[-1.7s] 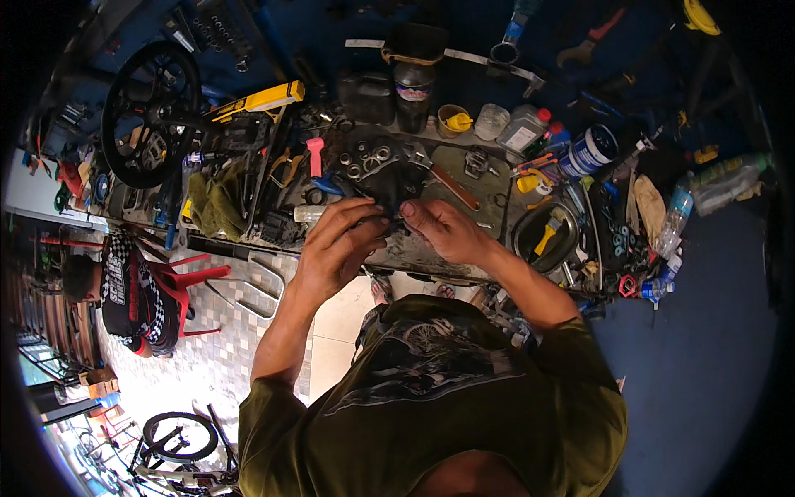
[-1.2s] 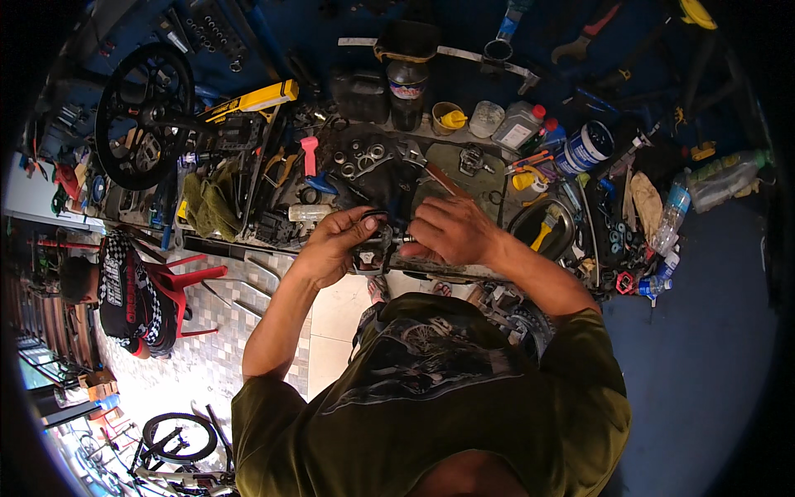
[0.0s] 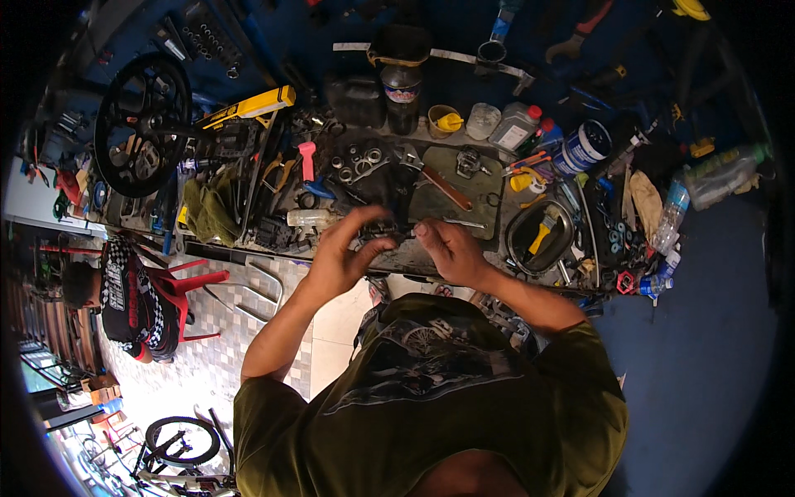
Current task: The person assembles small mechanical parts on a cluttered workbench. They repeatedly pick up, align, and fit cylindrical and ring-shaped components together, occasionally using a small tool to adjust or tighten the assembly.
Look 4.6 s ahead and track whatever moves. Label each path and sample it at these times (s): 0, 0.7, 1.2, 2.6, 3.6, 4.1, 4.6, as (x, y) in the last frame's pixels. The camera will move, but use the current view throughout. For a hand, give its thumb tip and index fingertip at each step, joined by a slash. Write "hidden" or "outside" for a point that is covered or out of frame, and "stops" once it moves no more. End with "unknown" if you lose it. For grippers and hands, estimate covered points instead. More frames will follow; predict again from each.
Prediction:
black metal bicycle pedal with spindle: (380, 232) (379, 242) (368, 225) (360, 195) (350, 232) (358, 224) (365, 225)
adjustable wrench with red-brown handle: (439, 181) (439, 181) (439, 181) (447, 229) (423, 266) (425, 265) (426, 272)
left hand: (388, 239)/(387, 217) (382, 224)/(385, 212) (369, 229)/(362, 209) (344, 172)/(352, 176) (329, 252)/(331, 218) (332, 231)/(344, 200) (344, 227)/(366, 204)
right hand: (420, 231)/(428, 245) (407, 252)/(427, 243) (413, 200)/(421, 218) (435, 198)/(433, 205) (416, 271)/(400, 254) (411, 276)/(397, 256) (410, 275)/(396, 252)

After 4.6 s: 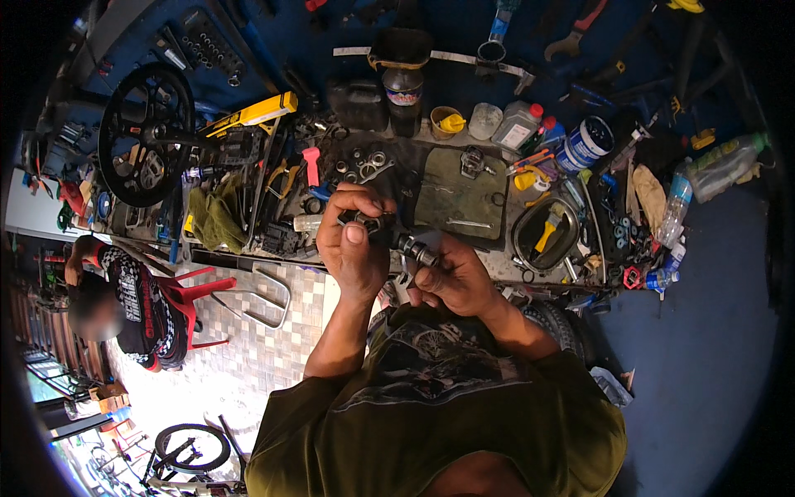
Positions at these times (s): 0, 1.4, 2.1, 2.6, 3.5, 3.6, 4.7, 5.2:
black metal bicycle pedal with spindle: (374, 229) (375, 245) (386, 225) (409, 224) (379, 206) (383, 207) (406, 237) (404, 253)
adjustable wrench with red-brown handle: (435, 273) (427, 283) (433, 259) (441, 258) (462, 223) stops
left hand: (353, 232)/(374, 208) (313, 234)/(372, 224) (364, 194)/(385, 214) (421, 191)/(422, 209) (376, 193)/(375, 193) (386, 195)/(380, 192) (425, 247)/(423, 228) (421, 241)/(409, 235)
right hand: (419, 277)/(405, 255) (400, 293)/(399, 277) (406, 254)/(402, 235) (422, 264)/(429, 239) (432, 211)/(432, 205) (430, 204)/(428, 211) (438, 240)/(443, 238) (438, 265)/(447, 250)

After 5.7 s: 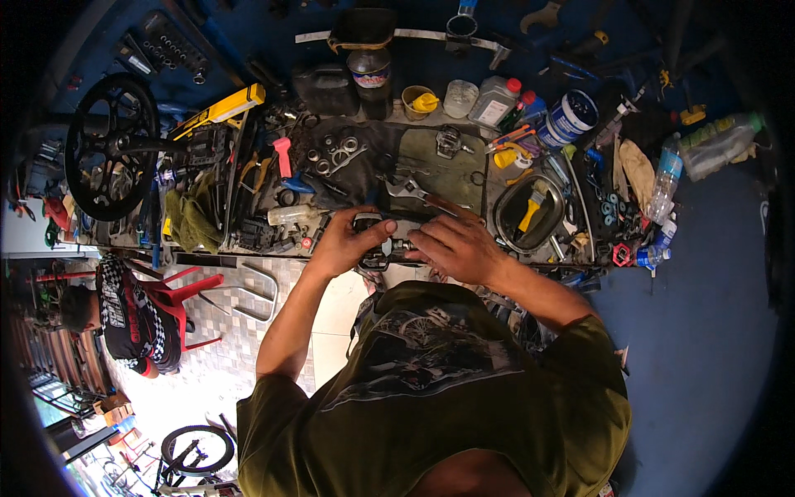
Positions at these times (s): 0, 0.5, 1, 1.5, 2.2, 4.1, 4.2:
black metal bicycle pedal with spindle: (374, 242) (378, 233) (388, 235) (407, 228) (374, 212) (398, 232) (399, 232)
adjustable wrench with red-brown handle: (434, 201) (434, 201) (434, 201) (434, 201) (436, 199) (437, 227) (438, 228)
left hand: (395, 224)/(383, 224) (400, 234)/(383, 222) (402, 258)/(400, 217) (409, 255)/(411, 215) (371, 179)/(377, 185) (417, 201)/(415, 200) (418, 201)/(417, 201)
right hand: (416, 257)/(419, 241) (413, 222)/(420, 260) (419, 232)/(427, 246) (435, 225)/(438, 234) (427, 200)/(424, 177) (434, 193)/(424, 196) (435, 194)/(425, 196)

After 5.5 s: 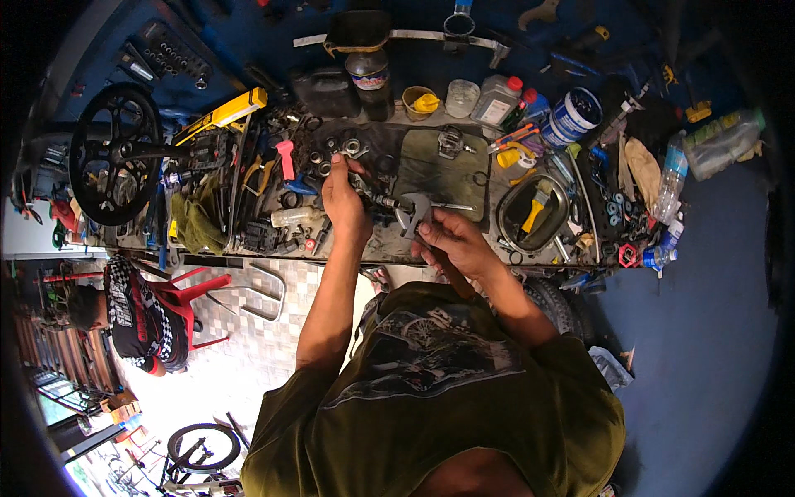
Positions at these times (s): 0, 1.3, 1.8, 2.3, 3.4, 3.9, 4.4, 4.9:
black metal bicycle pedal with spindle: (366, 190) (378, 200) (376, 201) (391, 201) (406, 222) (404, 235) stops
adjustable wrench with red-brown handle: (440, 250) (434, 253) (431, 252) (438, 240) (451, 220) (450, 237) stops
left hand: (338, 155)/(361, 171) (343, 164)/(374, 179) (340, 166)/(371, 182) (365, 155)/(387, 175) (408, 176)/(411, 198) (408, 198)/(405, 221) (404, 211)/(416, 208) (407, 220)/(411, 205)
right hand: (425, 223)/(419, 229) (413, 237)/(409, 235) (412, 237)/(409, 237) (431, 200)/(421, 215) (435, 227)/(443, 205) (433, 239)/(445, 220) (431, 240)/(441, 232) (438, 233)/(445, 232)

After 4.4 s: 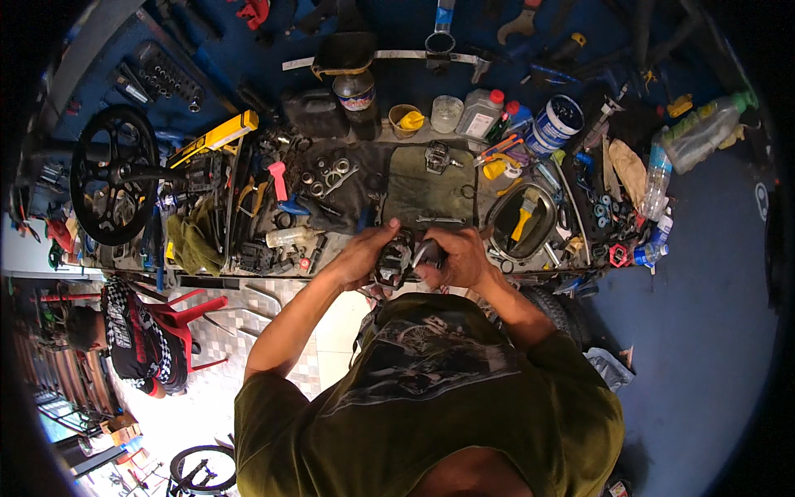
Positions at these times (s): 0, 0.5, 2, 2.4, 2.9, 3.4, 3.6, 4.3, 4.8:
black metal bicycle pedal with spindle: (395, 260) (395, 253) (383, 268) (386, 263) (381, 268) (394, 234) (379, 272) (379, 264) (378, 264)
adjustable wrench with red-brown handle: (437, 255) (439, 251) (429, 258) (430, 254) (425, 260) (440, 254) (423, 273) (422, 260) (420, 266)
left hand: (395, 225)/(407, 222) (399, 234)/(402, 220) (391, 226)/(396, 234) (382, 222)/(389, 231) (391, 242)/(398, 235) (388, 249)/(387, 213) (384, 231)/(389, 250) (392, 231)/(396, 240) (382, 223)/(390, 227)
right hand: (422, 252)/(432, 245) (429, 246)/(436, 245) (411, 264)/(422, 245) (415, 260)/(429, 241) (409, 270)/(423, 248) (414, 250)/(421, 238) (406, 269)/(418, 249) stops

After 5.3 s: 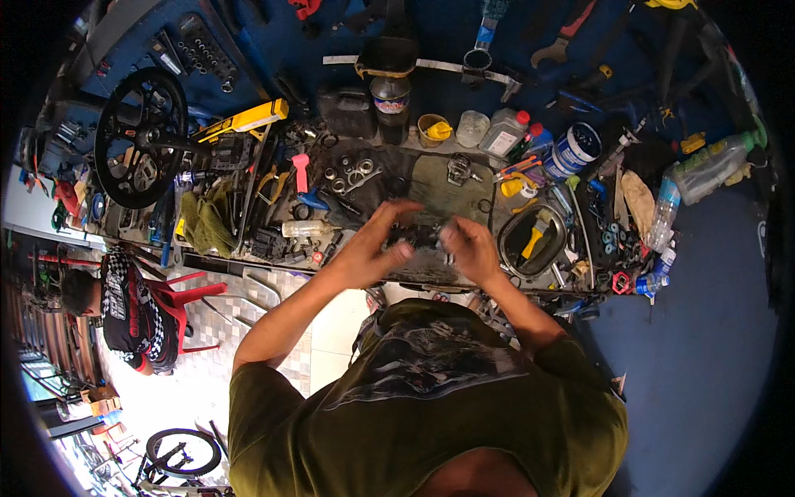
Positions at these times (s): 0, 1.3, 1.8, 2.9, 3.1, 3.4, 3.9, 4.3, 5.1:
black metal bicycle pedal with spindle: (412, 235) (424, 235) (417, 232) (390, 234) (411, 210) (398, 234) (401, 226) (393, 240) (401, 216)
adjustable wrench with red-brown handle: (453, 250) (464, 263) (463, 259) (441, 236) (459, 231) (448, 238) (450, 234) (443, 245) (454, 234)
left hand: (414, 228)/(412, 212) (420, 250)/(416, 218) (425, 231)/(423, 207) (404, 184)/(409, 203) (409, 200)/(411, 180) (400, 193)/(410, 211) (392, 188)/(409, 189) (400, 201)/(407, 210) (389, 227)/(399, 199)
right hand: (434, 247)/(443, 239) (447, 234)/(451, 240) (460, 210)/(454, 231) (429, 234)/(440, 220) (455, 197)/(445, 217) (431, 241)/(446, 214) (446, 216)/(444, 220) (428, 249)/(440, 226) (454, 193)/(447, 223)

